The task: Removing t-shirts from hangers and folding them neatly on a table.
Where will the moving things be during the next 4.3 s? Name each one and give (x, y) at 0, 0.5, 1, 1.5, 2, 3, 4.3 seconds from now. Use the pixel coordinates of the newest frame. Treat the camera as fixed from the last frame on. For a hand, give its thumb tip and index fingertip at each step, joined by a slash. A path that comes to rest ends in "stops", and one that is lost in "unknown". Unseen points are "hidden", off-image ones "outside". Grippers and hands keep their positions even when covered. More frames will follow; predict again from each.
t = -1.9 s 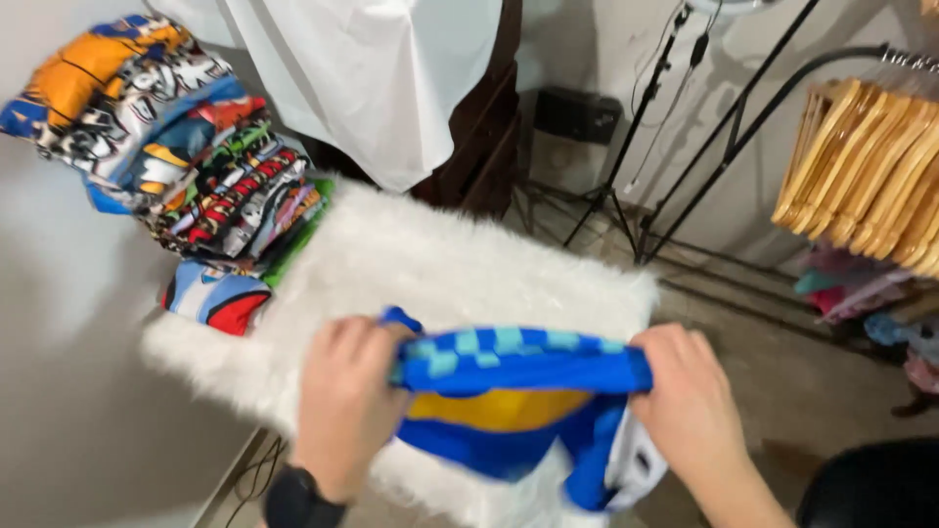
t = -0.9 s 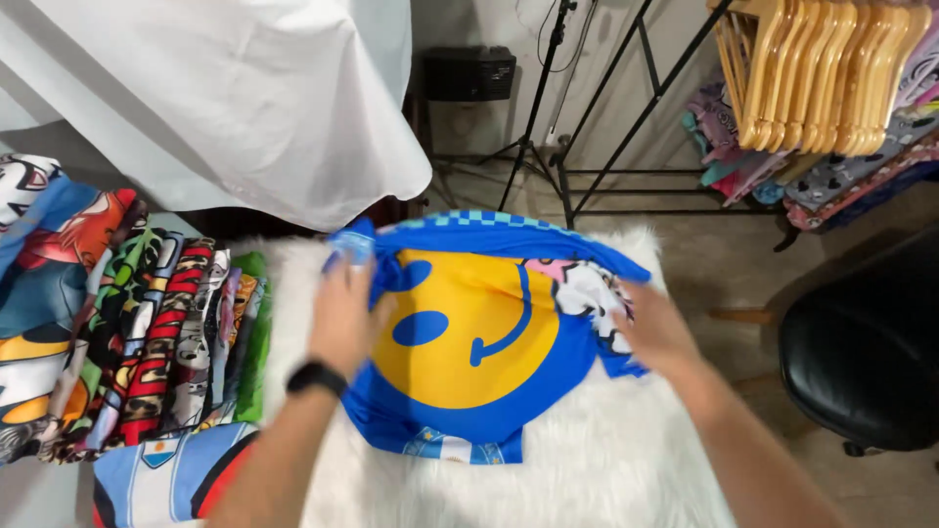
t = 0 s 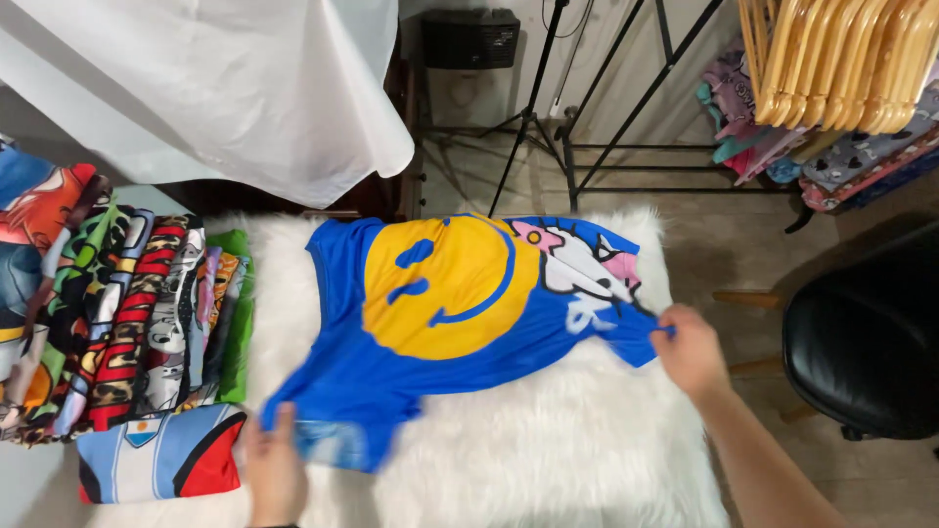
blue Hello Kitty smiley t-shirt: (462, 315) (458, 326) (455, 335) (461, 342) (468, 353) (476, 328) (478, 344)
left hand: (287, 409)/(285, 409) (319, 445)/(309, 447) (288, 452)/(276, 449) (270, 494)/(263, 476) unknown
right hand: (659, 334)/(662, 325) (623, 364)/(628, 365) (668, 375)/(665, 373) (681, 420)/(671, 415) (699, 438)/(698, 434) (657, 392)/(664, 388) (598, 290)/(595, 275)

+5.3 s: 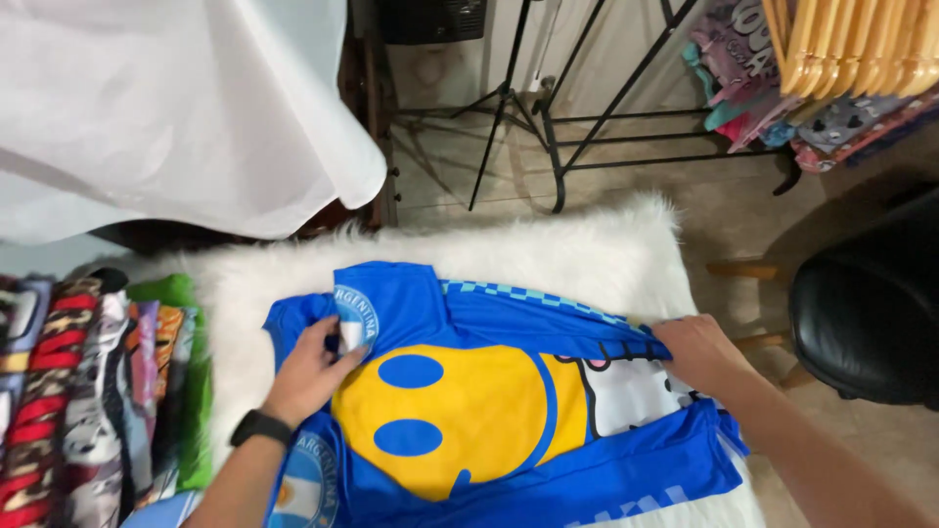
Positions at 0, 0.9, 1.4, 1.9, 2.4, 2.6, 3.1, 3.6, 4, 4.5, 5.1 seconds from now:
blue Hello Kitty smiley t-shirt: (491, 403) (495, 422) (499, 417) (492, 418) (417, 437) (415, 418) (412, 427) (502, 414) (469, 422) (469, 419) (442, 426)
left hand: (357, 353)/(339, 324) (385, 425)/(386, 400) (390, 429)/(383, 416) (421, 454)/(400, 440) (459, 461)/(455, 443) (454, 447)/(449, 435) (510, 470)/(522, 417) (518, 510)/(518, 477) (435, 442)/(455, 435) (435, 469)/(411, 439) (485, 393)/(453, 382)
right hand: (663, 360)/(650, 333) (679, 365)/(669, 329) (684, 362)/(683, 340) (690, 339)/(677, 340) (522, 401)/(515, 378) (541, 407)/(564, 381) (534, 399)/(541, 389) (632, 363)/(629, 344) (459, 466)/(461, 396) (498, 428)/(522, 406) (468, 499)/(463, 457)

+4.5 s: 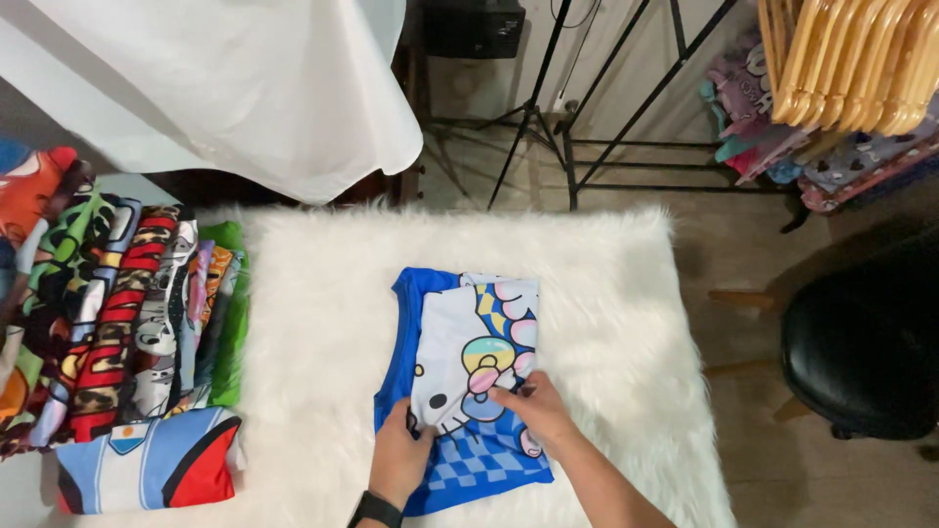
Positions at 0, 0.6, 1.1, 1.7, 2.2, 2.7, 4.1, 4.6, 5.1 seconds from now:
blue Hello Kitty smiley t-shirt: (467, 384) (442, 385) (488, 320) (513, 360) (507, 396) (496, 412) (498, 386) (452, 411) (204, 498)
left hand: (432, 423)/(413, 395) (483, 363)/(456, 353) (431, 350)/(443, 325) (405, 364)/(424, 370) (445, 417)/(447, 393) (427, 428)/(429, 397) (425, 389)/(427, 371) (376, 444)/(382, 412) (104, 509)/(98, 523)
right hand: (492, 393)/(515, 380) (459, 446)/(458, 408) (563, 396)/(544, 358) (582, 391)/(609, 385) (578, 410)/(566, 394) (546, 441)/(537, 427) (571, 382)/(565, 356) (532, 374)/(520, 351) (298, 469)/(288, 444)

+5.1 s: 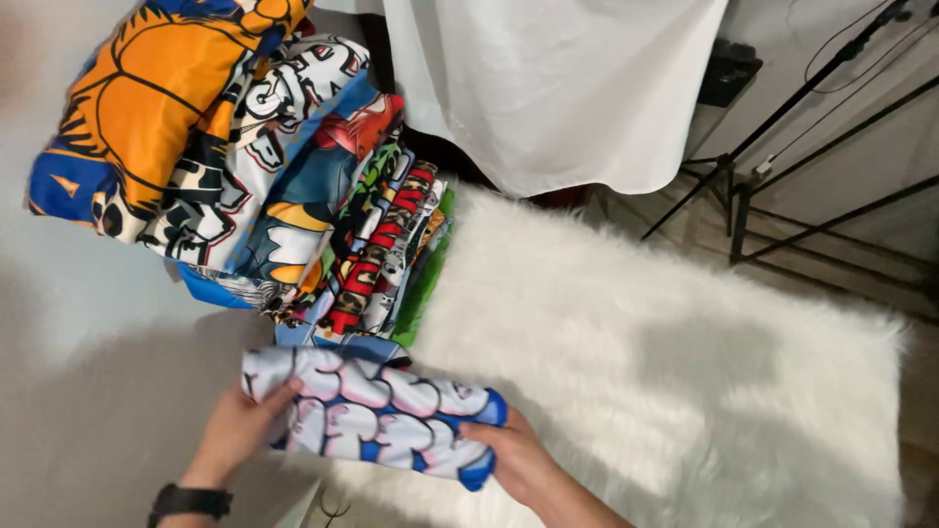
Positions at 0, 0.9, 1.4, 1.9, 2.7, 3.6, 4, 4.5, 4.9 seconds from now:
blue Hello Kitty smiley t-shirt: (374, 415) (410, 373) hidden hidden hidden hidden hidden hidden hidden
left hand: (299, 388)/(287, 397) (433, 391)/(419, 366) outside/(921, 514) outside outside outside outside outside outside
right hand: (464, 427)/(456, 401) (540, 447)/(544, 408) outside outside outside outside outside outside outside

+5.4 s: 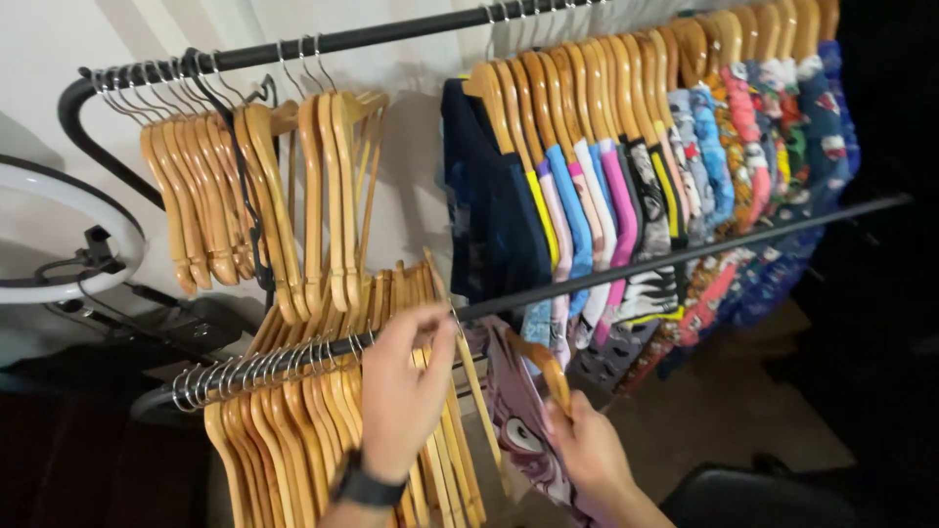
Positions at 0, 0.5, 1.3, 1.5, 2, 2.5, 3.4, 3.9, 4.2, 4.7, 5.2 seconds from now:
pink Courage cartoon dog t-shirt: (525, 425) (561, 527) outside outside outside (520, 486) (455, 521) outside outside outside outside
wooden hanger: (543, 364) (581, 489) outside outside outside (502, 353) (494, 385) stops
left hand: (455, 329)/(450, 312) (493, 469)/(519, 416) (505, 432)/(514, 421) (491, 405)/(495, 398) (545, 480)/(555, 471) (500, 456)/(508, 442) (367, 509)/(387, 489) outside outside unknown
right hand: (551, 409)/(566, 417) outside/(616, 521) outside outside outside (524, 380)/(533, 371) outside outside outside outside outside

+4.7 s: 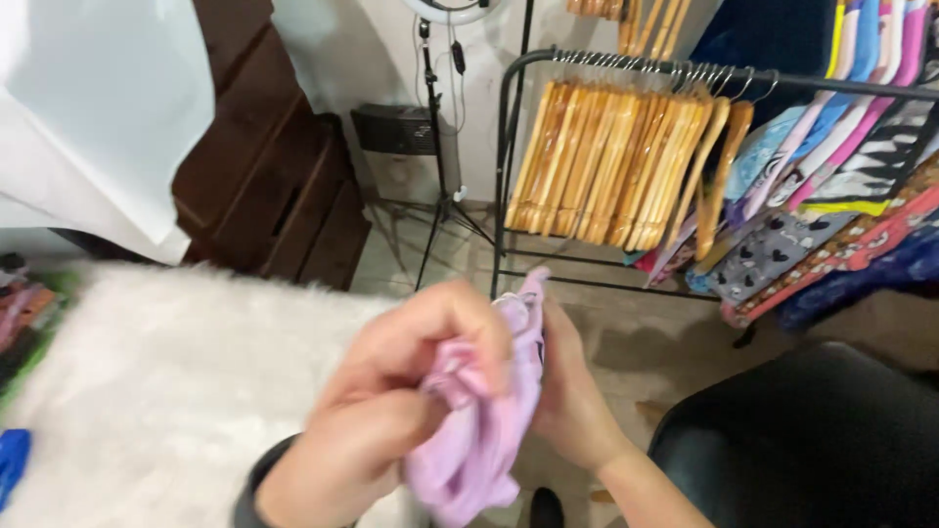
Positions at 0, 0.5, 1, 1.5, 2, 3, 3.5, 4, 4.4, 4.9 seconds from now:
pink Courage cartoon dog t-shirt: (481, 411) (243, 454) (79, 479) (117, 379) (196, 393) (107, 401) (137, 443) (176, 400) (210, 407) (207, 398)
left hand: (440, 402)/(474, 376) (99, 391)/(31, 403) outside (18, 304)/(8, 292) (136, 468)/(114, 464) (162, 408)/(186, 376) (101, 383)/(115, 372) (125, 311)/(125, 283) (61, 477)/(42, 454) (77, 471)/(77, 452)
right hand: (492, 391)/(537, 295) (431, 410)/(437, 397) (324, 469)/(339, 462) (222, 356)/(230, 331) (247, 486)/(273, 464) outside/(189, 504) outside (376, 373)/(396, 363) (324, 498)/(352, 491) (313, 478)/(333, 471)

